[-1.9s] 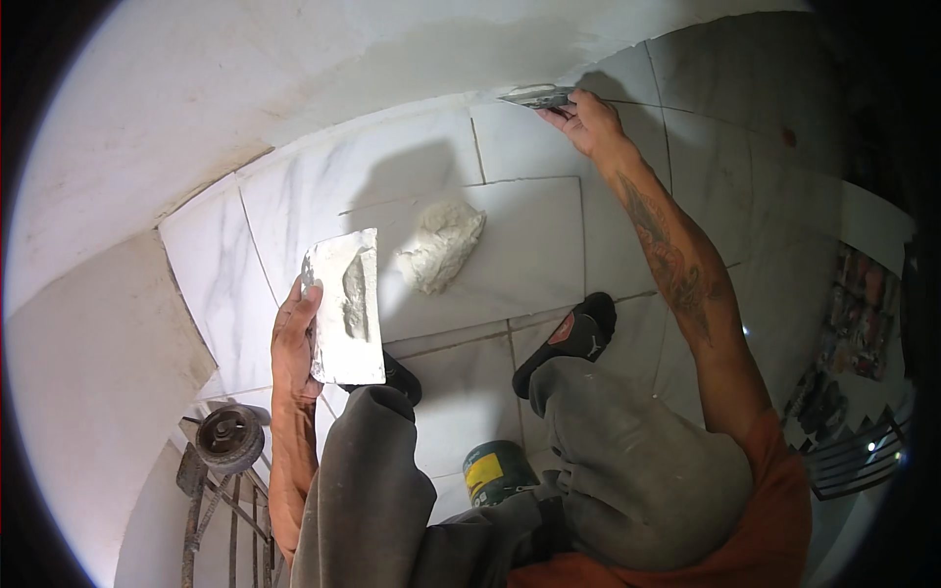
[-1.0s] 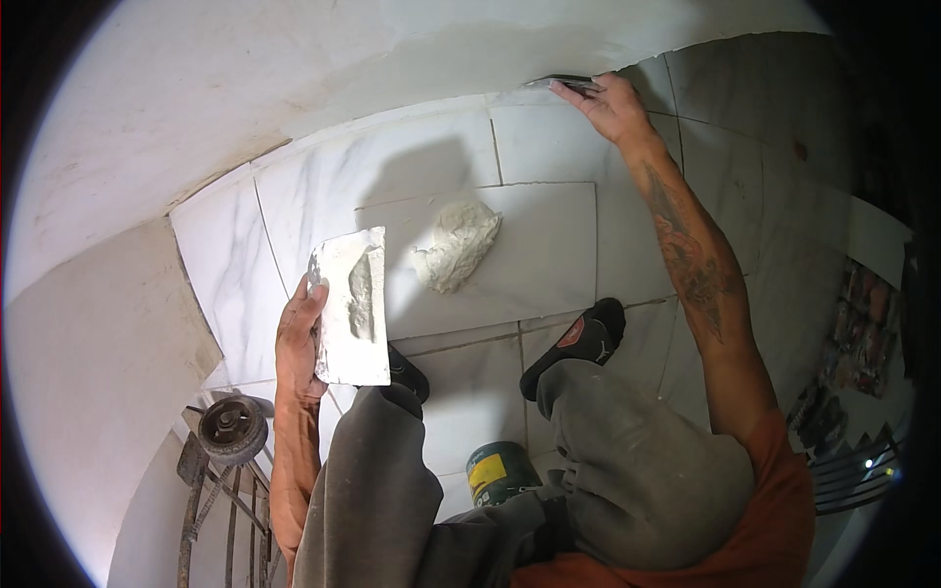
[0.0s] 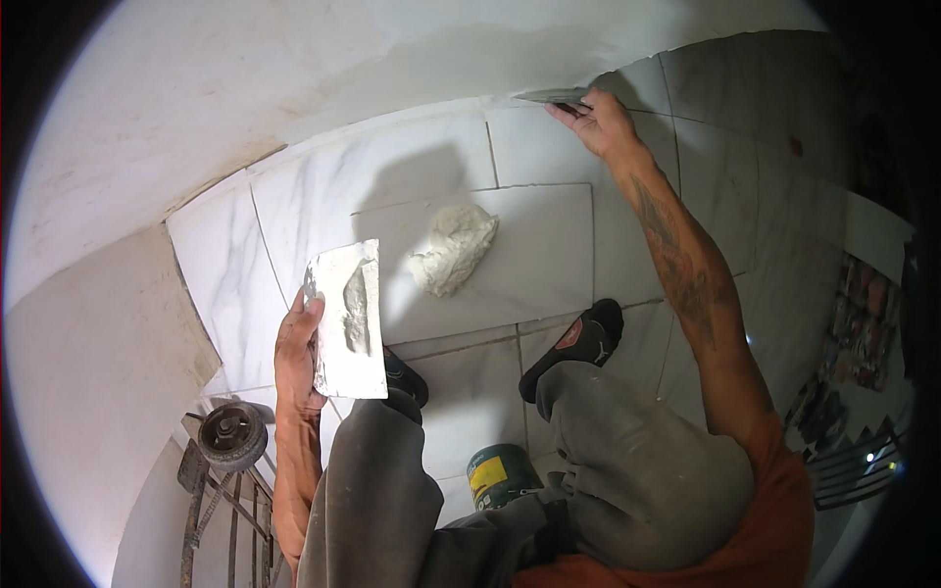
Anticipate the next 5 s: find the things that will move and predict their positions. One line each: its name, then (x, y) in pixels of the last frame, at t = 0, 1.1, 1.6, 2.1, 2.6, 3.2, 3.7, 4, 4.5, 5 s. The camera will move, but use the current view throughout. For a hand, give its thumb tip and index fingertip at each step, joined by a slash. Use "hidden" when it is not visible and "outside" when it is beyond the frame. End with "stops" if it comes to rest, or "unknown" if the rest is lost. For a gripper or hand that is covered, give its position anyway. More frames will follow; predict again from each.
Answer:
dark plaster-smeared scraper blade: (553, 97) (592, 48) (576, 111) (538, 101) (538, 88) (569, 50) (556, 108) (510, 108) (505, 86) (534, 36)
left hand: (318, 297)/(331, 276) (321, 303)/(335, 281) (315, 307)/(329, 284) (317, 309)/(334, 279) (316, 308)/(331, 281) (319, 311)/(333, 284) (313, 309)/(329, 287) (310, 311)/(327, 286) (307, 310)/(327, 284) (316, 318)/(333, 286)
right hand: (583, 97)/(571, 86) (631, 51)/(604, 41) (620, 114)/(596, 95) (570, 98)/(555, 89) (566, 87)/(554, 74) (612, 50)/(586, 41) (602, 110)/(580, 90) (539, 108)/(521, 97) (536, 83)/(523, 75) (584, 33)/(550, 30)

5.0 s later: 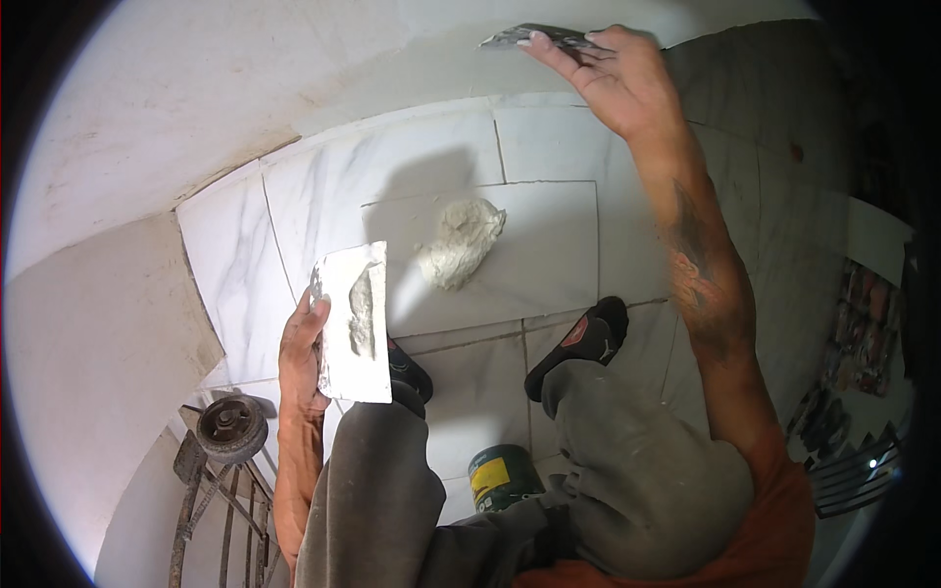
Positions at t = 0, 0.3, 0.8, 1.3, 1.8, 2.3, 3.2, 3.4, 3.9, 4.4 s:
white plaster-coated scraper blade: (353, 322) (351, 323) (342, 326) (343, 327) (339, 276) (333, 288) (318, 310) (320, 308) (289, 320) (293, 338)
dark plaster-smeared scraper blade: (544, 37) (523, 99) (473, 97) (483, 39) (574, 115) (458, 257) (350, 317) (358, 314) (413, 190) (388, 136)
left hand: (325, 301)/(342, 273) (320, 302)/(337, 277) (312, 302)/(332, 278) (315, 307)/(334, 279) (306, 268)/(325, 247) (301, 285)/(318, 266) (293, 294)/(308, 270) (293, 294)/(309, 271) (257, 316)/(271, 293) (263, 330)/(278, 308)
right hand: (591, 35)/(559, 32) (565, 94)/(540, 79) (499, 94)/(485, 86) (528, 27)/(494, 26) (730, 112)/(631, 92) (480, 266)/(470, 266) (391, 320)/(352, 321) (395, 321)/(356, 320) (429, 191)/(421, 192) (408, 138)/(401, 129)

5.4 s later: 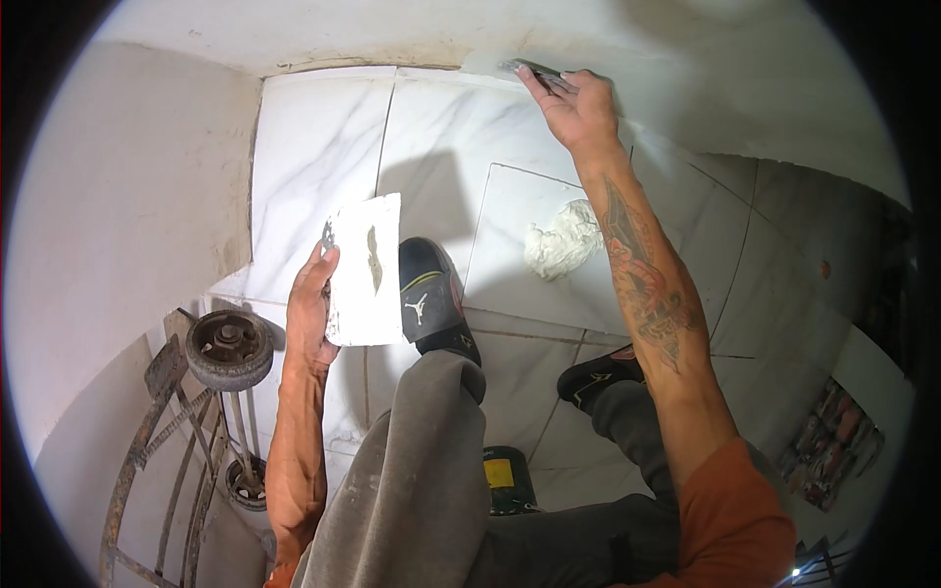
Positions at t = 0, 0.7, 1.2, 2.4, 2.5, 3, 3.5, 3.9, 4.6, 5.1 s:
white plaster-coated scraper blade: (365, 270) (371, 279) (363, 281) (387, 219) (384, 220) (382, 218) (378, 244) (376, 249) stops
dark plaster-smeared scraper blade: (538, 72) (593, 82) (567, 103) (462, 235) (456, 237) (505, 200) (581, 121) (575, 105) (584, 83) (627, 37)
left hand: (335, 246)/(352, 233) (339, 253)/(357, 239) (333, 257)/(347, 242) (372, 191)/(392, 181) (373, 190)/(389, 181) (353, 194)/(374, 179) (353, 221)/(368, 208) (353, 229)/(368, 215) stops
right hand: (569, 68)/(548, 64) (628, 82)/(596, 60) (593, 111)/(581, 94) (508, 239)/(461, 227) (504, 246)/(459, 234) (559, 219)/(538, 213) (598, 131)/(587, 119) (595, 117)/(586, 103) (617, 87)/(599, 73) (628, 43)/(642, 57)

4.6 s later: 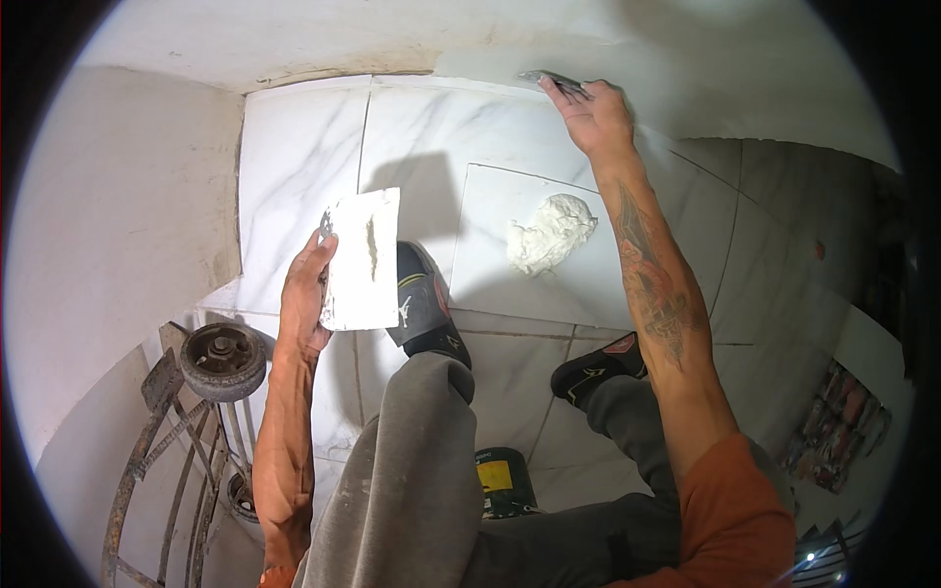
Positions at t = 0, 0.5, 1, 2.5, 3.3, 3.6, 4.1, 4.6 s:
dark plaster-smeared scraper blade: (556, 81) (590, 30) (539, 107) (587, 117) (617, 68) (636, 66) (517, 104) (520, 79)
left hand: (333, 235)/(352, 224) (336, 237)/(352, 222) (330, 243)/(346, 229) (329, 244)/(346, 231) (331, 240)/(348, 227) (330, 242)/(347, 228) (322, 249)/(339, 234) (323, 251)/(341, 235)
right hand: (589, 81)/(571, 70) (590, 35)/(608, 49) (563, 113)/(550, 98) (611, 125)/(598, 110) (638, 82)/(623, 71) (670, 78)/(632, 52) (540, 109)/(527, 96) (546, 79)/(532, 71)

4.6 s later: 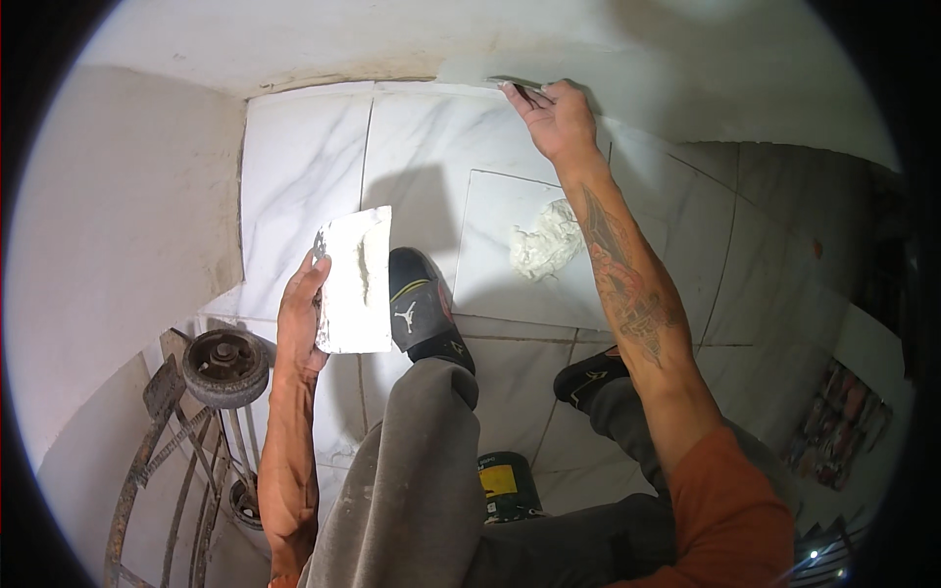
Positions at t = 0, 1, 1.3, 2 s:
dark plaster-smeared scraper blade: (522, 85) (560, 121) (550, 110) (586, 60)
right hand: (547, 85)/(533, 77) (588, 134)/(574, 119) (574, 118)/(562, 105) (625, 63)/(598, 54)

